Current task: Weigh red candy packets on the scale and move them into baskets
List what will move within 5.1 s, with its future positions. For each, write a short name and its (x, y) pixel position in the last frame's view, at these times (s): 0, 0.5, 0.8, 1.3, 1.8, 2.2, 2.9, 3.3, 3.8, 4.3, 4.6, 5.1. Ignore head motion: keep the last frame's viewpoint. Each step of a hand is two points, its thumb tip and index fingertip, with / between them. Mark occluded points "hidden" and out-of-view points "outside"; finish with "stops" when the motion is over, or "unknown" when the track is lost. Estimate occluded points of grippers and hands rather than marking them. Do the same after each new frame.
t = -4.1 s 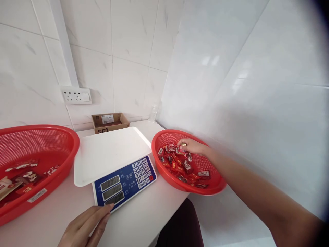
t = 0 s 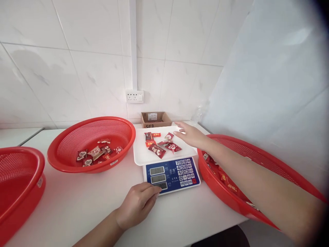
bunch of red candy packets: (160, 141) (160, 141) (160, 141) (160, 141) (167, 144) (167, 144) (169, 144) stops
handful of red candy packets: (158, 150) (158, 150) (158, 150) (158, 150) (162, 150) (160, 152) (165, 145) (161, 148) (161, 148) (161, 148) (161, 148) (162, 141)
left hand: (156, 194)/(163, 192) (149, 189)/(153, 188) (147, 175)/(149, 168) (158, 134)/(153, 131) (185, 151)/(178, 139) (182, 153)/(177, 138) (183, 141)/(177, 138) (148, 154)/(147, 140) (106, 166)/(117, 156) (112, 163)/(119, 154) (144, 160)/(147, 149) (163, 148)/(163, 136)
right hand: (174, 132)/(173, 123) (187, 204)/(185, 208) (186, 209)/(186, 216) (189, 212)/(187, 218) (189, 212)/(186, 216) (189, 212)/(185, 214) (188, 212)/(185, 215) (188, 213)/(185, 215) (187, 212)/(184, 214) stops

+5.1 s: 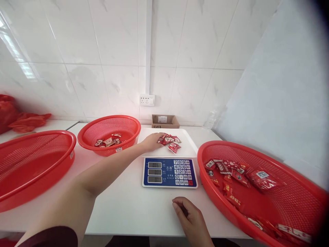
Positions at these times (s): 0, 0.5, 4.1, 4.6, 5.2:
handful of red candy packets: (164, 140) (160, 140) (160, 140) (160, 140) (161, 132)
left hand: (163, 146)/(166, 135) (153, 137)/(153, 128) (123, 121)/(124, 124) (158, 136)/(158, 129) (161, 135)/(164, 133)

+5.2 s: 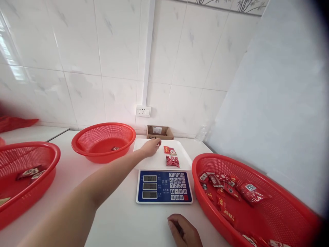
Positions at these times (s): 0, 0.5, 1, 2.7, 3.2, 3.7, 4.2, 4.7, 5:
bunch of red candy packets: (171, 156) (171, 156) (174, 159) (104, 152) stops
handful of red candy packets: (158, 144) (131, 147) (100, 151) hidden hidden hidden hidden hidden hidden
bunch of red and orange candy packets: hidden hidden hidden (229, 191) (243, 168) (165, 151) (160, 154) (155, 155) (160, 150)
left hand: (157, 146)/(159, 144) (130, 138)/(128, 132) (174, 158)/(177, 153) (143, 159)/(144, 151) (151, 164)/(150, 157) (141, 156)/(142, 150) (140, 157)/(141, 152) (148, 165)/(150, 157) (147, 165)/(147, 160)
right hand: (169, 220)/(167, 223) (168, 219)/(165, 222) (172, 164)/(171, 153) (227, 203)/(220, 178) (233, 167)/(234, 166) (166, 138)/(167, 139) (162, 156)/(165, 145) (154, 155)/(155, 146) (153, 159)/(152, 151)

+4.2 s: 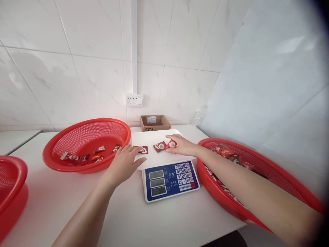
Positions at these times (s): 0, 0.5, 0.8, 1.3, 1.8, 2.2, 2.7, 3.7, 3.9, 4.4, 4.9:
few red candy packets: hidden hidden hidden hidden hidden (249, 156) (228, 151) (182, 140) (175, 141) (166, 148) (166, 149)
left hand: (145, 157)/(143, 149) (155, 165)/(154, 153) (154, 165)/(151, 157) (149, 157)/(147, 148) (149, 161)/(149, 151) (149, 163)/(149, 151) (150, 164)/(149, 152) (152, 167)/(151, 153) stops
right hand: (166, 150)/(166, 137) (158, 151)/(156, 140) (158, 155)/(154, 146) unknown

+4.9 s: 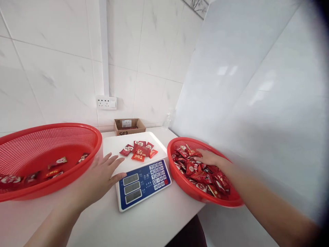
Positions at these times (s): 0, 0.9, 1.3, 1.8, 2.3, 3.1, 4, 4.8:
few red candy packets: (141, 152) (141, 152) (141, 152) (141, 152) (141, 152) (141, 152) (129, 156) (137, 154)
red and white candy packet: hidden hidden hidden (194, 153) (189, 148) (116, 145) stops
left hand: (125, 173)/(124, 159) (122, 172)/(121, 159) (122, 172)/(121, 159) (123, 172)/(122, 159) (122, 171)/(121, 158) (122, 173)/(122, 158) (119, 175)/(121, 158) (120, 176)/(123, 158)
right hand: (194, 157)/(192, 150) (200, 145)/(201, 136) (200, 153)/(191, 146) (193, 153)/(195, 157) (191, 146)/(192, 148) (138, 153)/(134, 147) (121, 162)/(121, 153) (147, 141)/(146, 144)

